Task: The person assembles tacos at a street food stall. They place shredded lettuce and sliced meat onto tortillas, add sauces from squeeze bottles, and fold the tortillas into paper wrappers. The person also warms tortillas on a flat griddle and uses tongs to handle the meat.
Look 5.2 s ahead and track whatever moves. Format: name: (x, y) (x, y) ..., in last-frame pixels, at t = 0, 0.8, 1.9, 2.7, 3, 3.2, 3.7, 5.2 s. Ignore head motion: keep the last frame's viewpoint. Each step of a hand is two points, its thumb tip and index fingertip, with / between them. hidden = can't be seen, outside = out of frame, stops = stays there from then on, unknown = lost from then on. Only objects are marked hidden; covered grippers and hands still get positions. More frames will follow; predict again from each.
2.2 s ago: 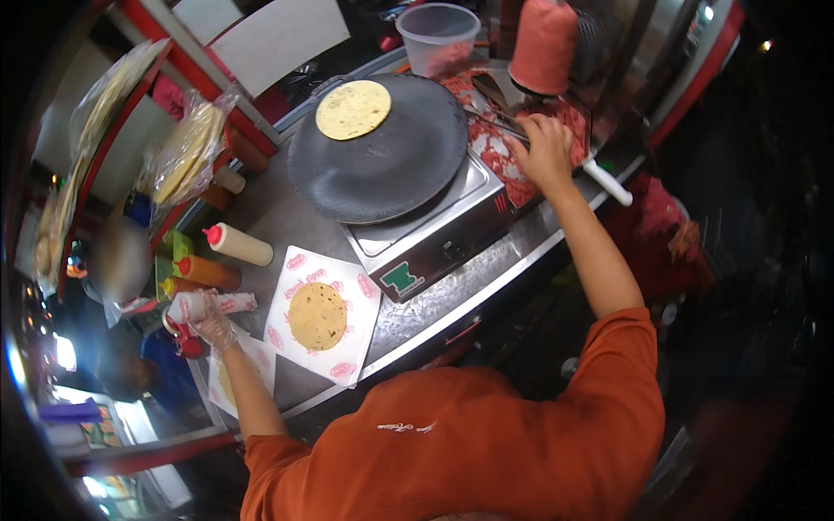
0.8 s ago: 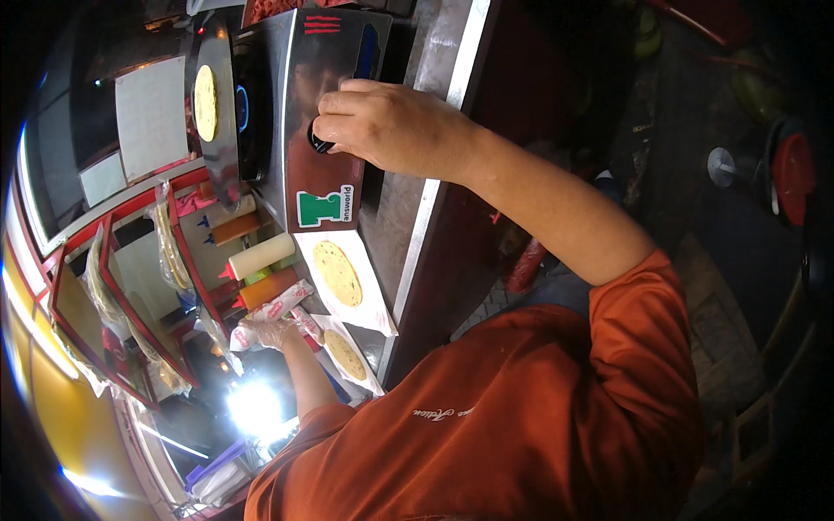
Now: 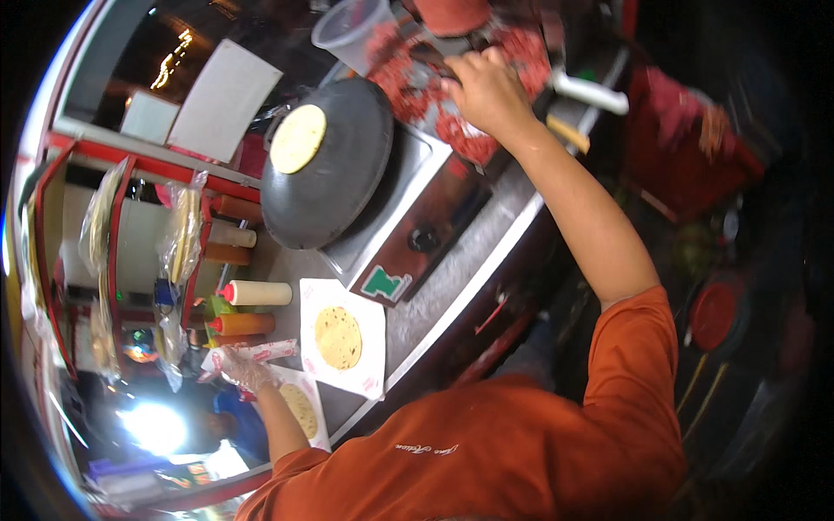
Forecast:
metal tongs: (446, 68) hidden (351, 5) (369, 126) (357, 107) (354, 90) (362, 123) (321, 99)
paper-wrapped tortilla roll: (224, 363) (252, 383) (267, 395) (252, 362) (250, 360) (250, 364) (251, 369) (254, 371)
pile of sliced red meat: hidden (379, 41) (348, 15) (325, 177) (331, 170) (330, 172) (340, 172) (346, 176)
left hand: (224, 348)/(224, 347) (255, 367)/(238, 370) (277, 380)/(266, 375) (256, 351)/(242, 349) (252, 350)/(240, 347) (253, 352)/(242, 351) (255, 356)/(247, 356) (258, 357)/(246, 357)
right hand: (456, 85)/(456, 74) (378, 12)/(378, 12) outside (390, 133)/(379, 103) (380, 105)/(376, 84) (380, 89)/(369, 73) (379, 142)/(380, 118) (342, 88)/(352, 78)

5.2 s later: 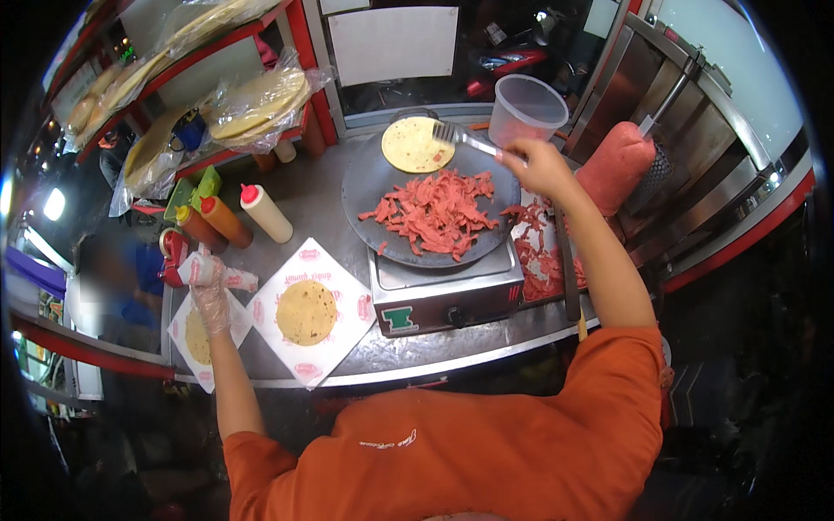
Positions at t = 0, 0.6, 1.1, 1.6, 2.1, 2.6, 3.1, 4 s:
metal tongs: (474, 143) (467, 169) (483, 203) (368, 329) (375, 323) (576, 208) hidden hidden
paper-wrapped tortilla roll: (202, 270) (202, 266) (206, 263) (213, 271) (209, 265) (227, 260) (231, 262) (223, 268)
left hand: (218, 263)/(203, 251) (219, 261)/(207, 250) (224, 261)/(214, 252) (234, 268)/(215, 251) (227, 265)/(210, 246) (231, 258)/(220, 252) (218, 257)/(224, 242) (219, 256)/(223, 238)
right hand: (498, 158)/(506, 155) (487, 187)/(495, 171) (504, 241)/(512, 220) (386, 373)/(392, 336) (375, 362)/(391, 334) (566, 247)/(576, 235) (289, 273)/(286, 247) (214, 257)/(215, 242)

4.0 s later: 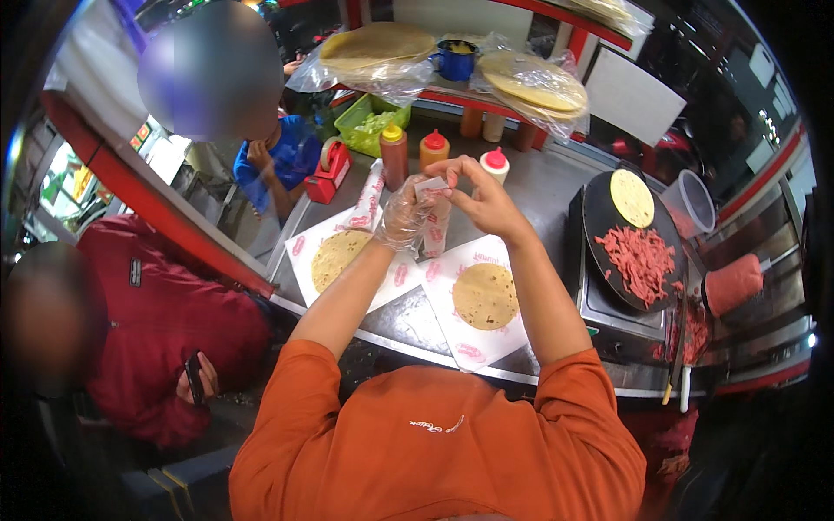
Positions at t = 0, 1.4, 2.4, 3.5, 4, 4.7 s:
paper-wrapped tortilla roll: (434, 215) (436, 219) (445, 242) (450, 241) (443, 239) (447, 205)
left hand: (434, 200)/(434, 183) (429, 193)/(427, 189) (427, 280)/(426, 276) (437, 290)/(440, 281) (422, 272)/(420, 272) (417, 267)/(415, 249)
right hand: (441, 200)/(451, 186) (449, 190)/(461, 184) (449, 281)/(458, 268) (309, 216)/(317, 213) (443, 269)/(446, 259) (492, 239)/(492, 218)

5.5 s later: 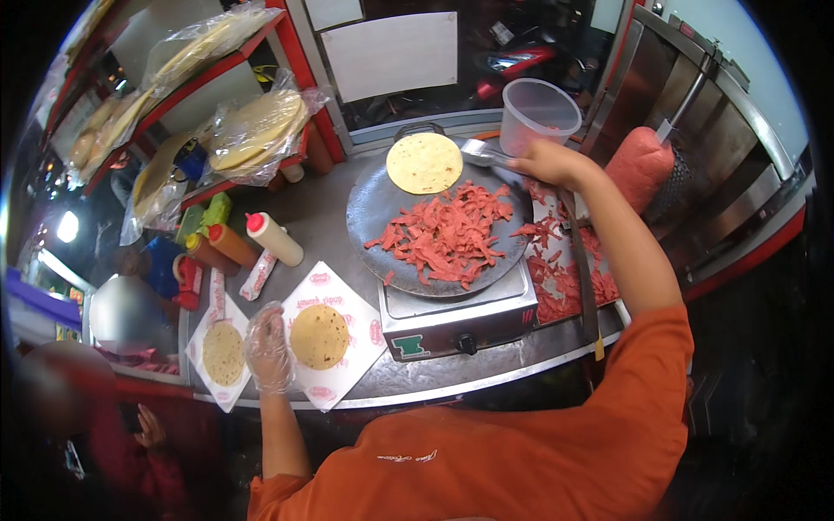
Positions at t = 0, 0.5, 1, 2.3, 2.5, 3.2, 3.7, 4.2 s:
metal tongs: (493, 156) (518, 162) (468, 187) (513, 161) (473, 143) (453, 124) (453, 117) (465, 156)
small toasted tortilla: (425, 163) (425, 163) (425, 163) (425, 163) (425, 163) (419, 111) (425, 130) (431, 155)
left hand: (278, 322)/(277, 316) (266, 389)/(271, 388) (247, 167)/(254, 155) (233, 144)/(244, 136) (246, 134)/(252, 118) (274, 131)/(270, 133) unknown
right hand: (510, 166)/(521, 181) (535, 170)/(545, 176) (515, 209)/(512, 185) (528, 169)/(537, 183) (502, 147)/(512, 161) (489, 144)/(495, 124) (483, 132)/(489, 124) (490, 154)/(501, 170)

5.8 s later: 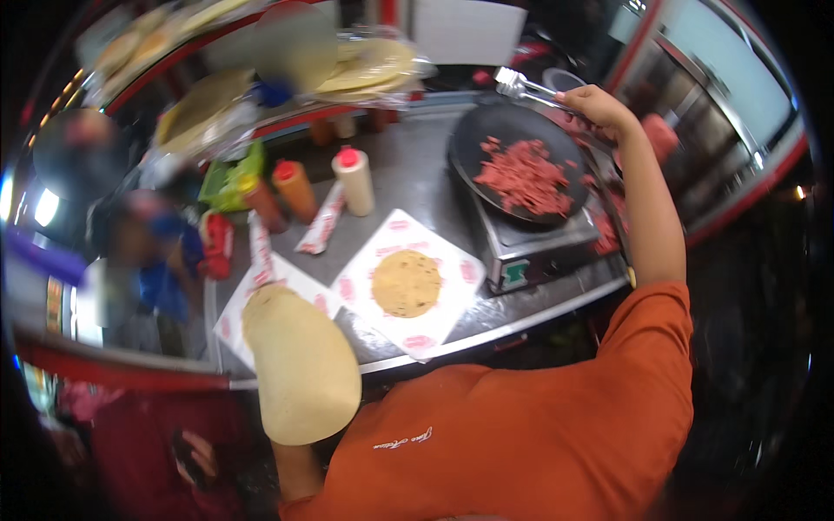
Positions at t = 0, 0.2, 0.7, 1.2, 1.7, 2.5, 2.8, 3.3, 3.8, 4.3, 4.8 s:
metal tongs: (532, 90) (579, 170) (576, 137) (533, 150) (578, 143) (538, 44) (542, 153) (566, 74) (560, 123) (562, 164) (445, 294)
large pale tortilla: hidden hidden hidden hidden hidden (490, 47) (498, 142) (513, 66) (507, 119) stops
right hand: (545, 93)/(551, 109) (591, 166)/(597, 179) (598, 148)/(589, 134) (546, 150)/(537, 138) (596, 161)/(590, 148) (564, 67)/(557, 49) (570, 152)/(560, 143) (580, 97)/(574, 79) (577, 129)/(577, 132) (587, 188)/(585, 170) (476, 313)/(474, 292)

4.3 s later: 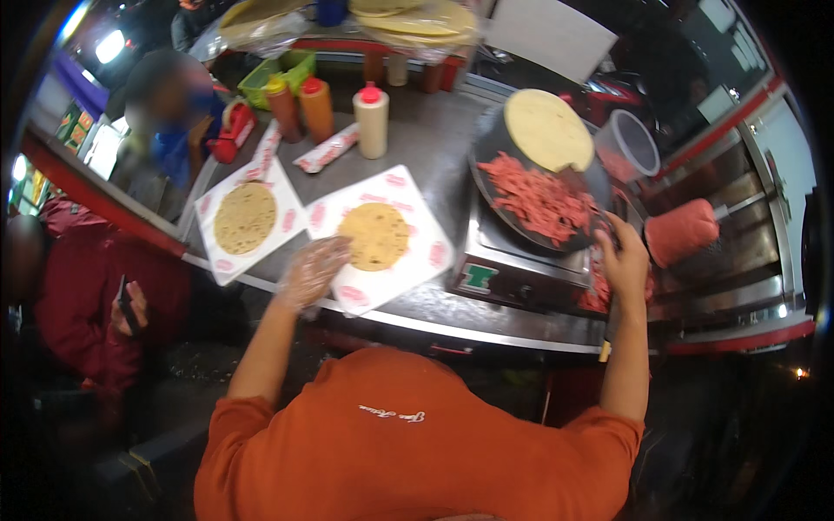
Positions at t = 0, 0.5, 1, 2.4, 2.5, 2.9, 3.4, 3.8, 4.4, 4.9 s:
metal tongs: (584, 198) (404, 267) (425, 269) (439, 279) (436, 279) (433, 276) (347, 197) (276, 237) (284, 230) (288, 224)
paper-wrapped tortilla roll: (266, 151) (266, 151) (277, 135) (287, 132) stops
handful of shredded lettuce: hidden hidden hidden (284, 93) (284, 90) (265, 86) (251, 222) stops
left hand: (348, 262)/(350, 242) (365, 237)/(360, 222) (288, 157)/(272, 140) (280, 82)/(282, 83) (280, 84)/(283, 83) (261, 94)/(272, 83) (241, 220)/(246, 209) (249, 223)/(252, 210) (246, 220)/(250, 213) (246, 227)/(251, 210)
right hand: (599, 235)/(606, 217) (422, 300)/(431, 279) (426, 300)/(436, 279) (431, 306)/(447, 290) (430, 307)/(445, 290) (431, 308)/(444, 288) (361, 229)/(360, 225) (293, 253)/(299, 233) (301, 250)/(305, 236) (305, 243)/(311, 230)

